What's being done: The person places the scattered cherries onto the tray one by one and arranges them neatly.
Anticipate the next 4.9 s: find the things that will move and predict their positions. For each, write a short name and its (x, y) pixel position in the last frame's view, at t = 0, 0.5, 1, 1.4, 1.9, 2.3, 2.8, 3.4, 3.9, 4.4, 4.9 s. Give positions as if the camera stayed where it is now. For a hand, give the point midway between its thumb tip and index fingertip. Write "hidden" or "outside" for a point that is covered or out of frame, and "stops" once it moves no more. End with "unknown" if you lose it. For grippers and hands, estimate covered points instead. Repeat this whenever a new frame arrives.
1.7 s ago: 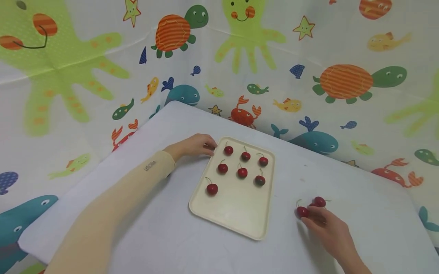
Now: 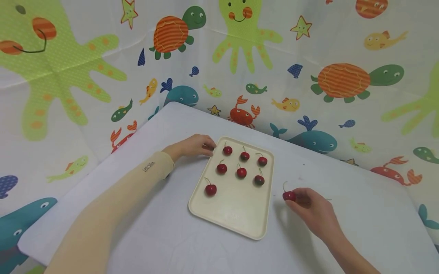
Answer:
red cherry: (289, 196) (280, 193) (271, 192) (261, 193) (249, 195) (243, 197) (239, 197) stops
right hand: (286, 198) (277, 194) (268, 193) (257, 194) (246, 198) (240, 200) (235, 200) (238, 199) (252, 196) (271, 197) (297, 200)

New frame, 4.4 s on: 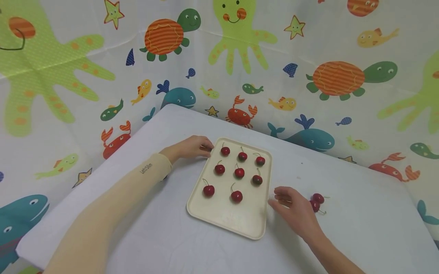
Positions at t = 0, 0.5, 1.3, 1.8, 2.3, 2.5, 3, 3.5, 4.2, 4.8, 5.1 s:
red cherry: (314, 206) (314, 206) (314, 206) (311, 206) (311, 206) (310, 206) (304, 200) (284, 195) (257, 199) (252, 201) (252, 202)
right hand: (268, 196) (294, 199) (311, 203) (311, 206) (309, 208) (309, 208) (302, 203) (282, 197) (253, 203) (247, 205) (247, 205)

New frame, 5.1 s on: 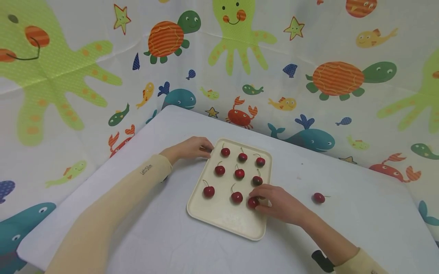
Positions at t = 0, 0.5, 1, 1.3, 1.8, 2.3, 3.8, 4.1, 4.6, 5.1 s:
red cherry: (318, 198) (318, 198) (318, 198) (318, 198) (318, 198) (321, 197) (306, 195) (294, 196) (274, 200) (259, 208)
right hand: (248, 205) (260, 194) (288, 184) (308, 182) (322, 188) (320, 196) (302, 196) (291, 197) (270, 204) (254, 212)

